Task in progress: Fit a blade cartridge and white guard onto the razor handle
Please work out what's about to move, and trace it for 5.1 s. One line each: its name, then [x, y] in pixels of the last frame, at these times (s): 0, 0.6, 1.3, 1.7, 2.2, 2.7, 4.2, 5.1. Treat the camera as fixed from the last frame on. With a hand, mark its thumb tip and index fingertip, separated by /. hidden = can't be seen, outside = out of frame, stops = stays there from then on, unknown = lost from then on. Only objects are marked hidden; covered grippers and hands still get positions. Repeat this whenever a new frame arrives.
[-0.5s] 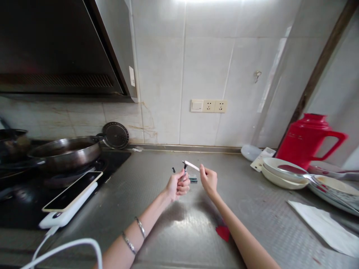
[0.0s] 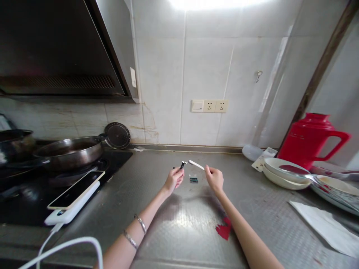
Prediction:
black and silver razor handle: [182, 167] [178, 173] [176, 166] [178, 164] [179, 165] [181, 166] [177, 168] [181, 172]
white toothbrush: [200, 167] [197, 172] [201, 156] [184, 171] [184, 175] [187, 174] [198, 151] [188, 167]
left hand: [184, 169]/[182, 176] [184, 172]/[176, 181] [181, 167]/[177, 176] [181, 167]/[179, 174] [182, 167]/[179, 175] [184, 169]/[181, 176] [181, 167]/[182, 171] [185, 171]/[184, 179]
right hand: [206, 166]/[209, 178] [203, 167]/[207, 178] [202, 162]/[201, 171] [184, 180]/[184, 185] [183, 180]/[184, 187] [186, 182]/[188, 190] [200, 156]/[199, 160] [192, 164]/[197, 173]

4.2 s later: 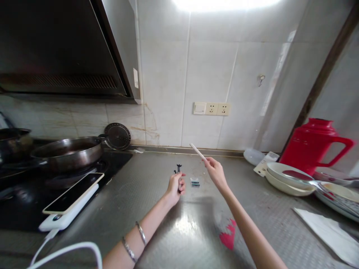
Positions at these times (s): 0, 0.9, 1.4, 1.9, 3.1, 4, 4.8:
white toothbrush: [201, 155] [190, 170] [192, 171] [194, 170] [195, 170] [203, 163] [192, 194]
left hand: [183, 171]/[184, 175] [187, 175]/[186, 183] [186, 174]/[185, 183] [186, 174]/[184, 183] [189, 175]/[187, 184] [188, 173]/[187, 179] [183, 167]/[184, 167]
right hand: [203, 160]/[202, 164] [195, 168]/[199, 177] [197, 169]/[201, 179] [199, 168]/[203, 178] [199, 168]/[203, 177] [204, 169]/[203, 169] [191, 189]/[192, 191]

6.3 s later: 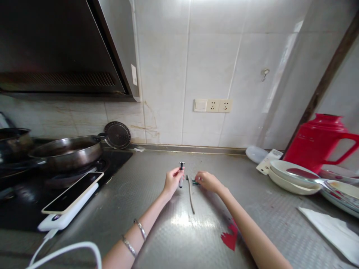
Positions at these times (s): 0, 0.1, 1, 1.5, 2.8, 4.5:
black and silver razor handle: [181, 174] [181, 174] [182, 177] [187, 177] [188, 178] [185, 180]
dark green blade cartridge: [195, 181] [195, 181] [193, 167] [189, 166] [188, 167] [181, 167]
left hand: [184, 171]/[185, 168] [185, 171]/[185, 169] [187, 172]/[183, 172] [192, 180]/[185, 179] [193, 180]/[187, 183] [175, 164]/[176, 171]
right hand: [198, 180]/[195, 183] [198, 180]/[196, 183] [194, 168]/[192, 167] [193, 168]/[192, 166] [193, 169]/[191, 167] [185, 181]/[190, 188]

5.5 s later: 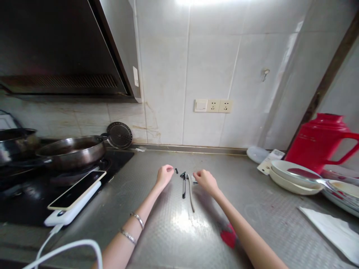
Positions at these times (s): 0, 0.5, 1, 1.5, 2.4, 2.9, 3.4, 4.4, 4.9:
dark green blade cartridge: [176, 170] [176, 170] [181, 168] [188, 166] [193, 169] [189, 170] [197, 176] [196, 179] [196, 179]
left hand: [173, 170]/[174, 170] [178, 173]/[178, 168] [181, 167]/[180, 165] [184, 164]/[187, 167] [192, 175]/[193, 175] [186, 169]/[185, 171] [185, 170]/[185, 171] [187, 181]/[180, 186] [185, 186]/[183, 186]
right hand: [195, 174]/[197, 182] [206, 172]/[207, 179] [203, 170]/[202, 173] [191, 173]/[190, 163] [193, 169]/[191, 166] [193, 172]/[191, 172] [201, 175]/[200, 176] [203, 174]/[202, 176] [200, 172]/[199, 174]

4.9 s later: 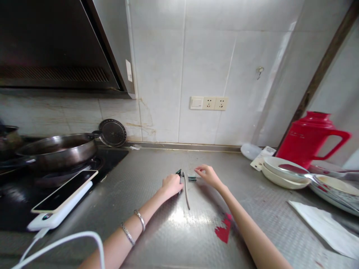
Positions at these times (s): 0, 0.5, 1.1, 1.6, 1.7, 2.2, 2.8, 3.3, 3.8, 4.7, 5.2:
black and silver razor handle: [181, 181] [185, 170] [215, 173] [231, 182] stops
white toothbrush: [186, 191] [186, 191] [187, 191] [187, 191] [187, 191] [208, 186] [246, 176] [245, 186] [249, 194] stops
dark green blade cartridge: [178, 172] [184, 160] [210, 160] [224, 171] stops
clear plastic cartridge case: [192, 178] [192, 178] [192, 178] [192, 178] [192, 178] [192, 178] [192, 178] [192, 177] [192, 177] [231, 177] [246, 179]
left hand: [181, 184]/[178, 184] [187, 175]/[184, 177] [188, 186]/[184, 189] [186, 188]/[184, 190] [186, 187]/[184, 189] [202, 183]/[199, 184] [196, 180]/[194, 176] [192, 182]/[190, 169] [191, 180]/[190, 169] [199, 188]/[196, 174] [194, 183]/[193, 173]
right hand: [196, 170]/[194, 172] [184, 170]/[184, 167] [214, 168]/[211, 167] [230, 179]/[229, 183] [231, 179]/[230, 183] [202, 174]/[203, 170] [234, 172]/[236, 177] [238, 179]/[237, 181] [235, 174]/[234, 175] [233, 186]/[226, 173] [253, 186]/[244, 175]

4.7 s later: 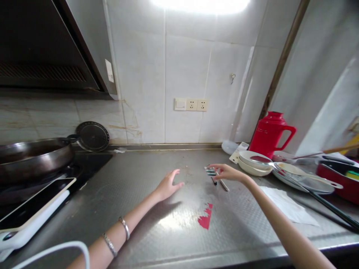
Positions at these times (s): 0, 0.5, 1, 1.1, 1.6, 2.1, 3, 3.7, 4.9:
black and silver razor handle: [214, 181] [214, 181] [214, 181] [214, 181] [214, 181] [214, 181] [214, 181] [212, 177] [178, 167]
dark green blade cartridge: [207, 168] [207, 168] [207, 168] [207, 168] [207, 168] [207, 168] [207, 168] [208, 168] [171, 159]
clear plastic cartridge case: [211, 171] [225, 172] stops
left hand: [183, 184]/[181, 171] [179, 180]/[178, 171] [177, 180]/[176, 172] [177, 180]/[175, 172] [160, 183]/[157, 174] [146, 182]/[144, 177] [145, 184]/[144, 178] [145, 183]/[144, 177] [178, 166]/[179, 172]
right hand: [214, 179]/[208, 169] [230, 177]/[224, 169] unknown

